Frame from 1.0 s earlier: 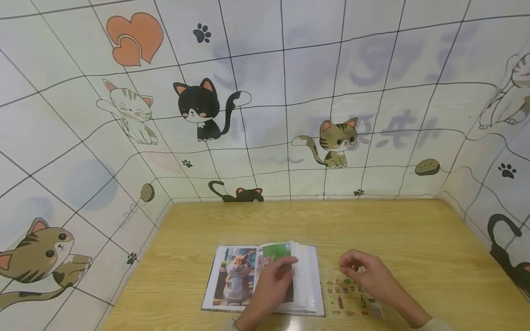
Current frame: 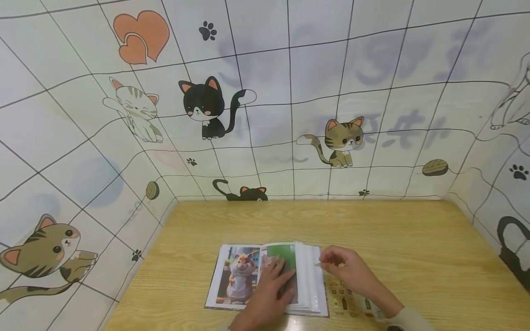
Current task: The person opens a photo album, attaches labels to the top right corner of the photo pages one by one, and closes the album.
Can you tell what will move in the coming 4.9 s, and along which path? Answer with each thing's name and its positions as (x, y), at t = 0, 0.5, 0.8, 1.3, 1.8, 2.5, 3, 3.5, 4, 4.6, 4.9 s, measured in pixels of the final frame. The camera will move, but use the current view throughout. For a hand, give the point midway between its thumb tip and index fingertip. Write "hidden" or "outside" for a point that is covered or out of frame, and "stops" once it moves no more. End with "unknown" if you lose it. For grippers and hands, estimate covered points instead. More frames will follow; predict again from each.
small sticker label: (317, 265) (309, 261) (300, 254) (291, 250) (289, 250) (290, 249) stops
left hand: (298, 280) (299, 282) (299, 282) (298, 281) (298, 281) (299, 282) (299, 282) (299, 282) (299, 283) (255, 259) (226, 257)
right hand: (323, 265) (315, 260) (305, 254) (294, 248) (294, 247) (295, 248) (295, 248) (298, 248) (299, 248) (298, 252) (301, 263)

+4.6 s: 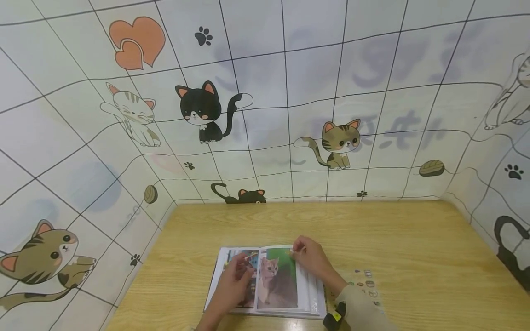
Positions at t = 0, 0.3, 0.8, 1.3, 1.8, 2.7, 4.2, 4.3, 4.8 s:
photo album: (263, 280) (263, 280) (264, 281) (264, 280) (263, 278) (271, 277) (288, 278) stops
left hand: (253, 262) (225, 260) (218, 260) (218, 260) (215, 255) (237, 248) (283, 249) (285, 250) (297, 255)
right hand: (296, 254) (299, 265) (304, 271) stops

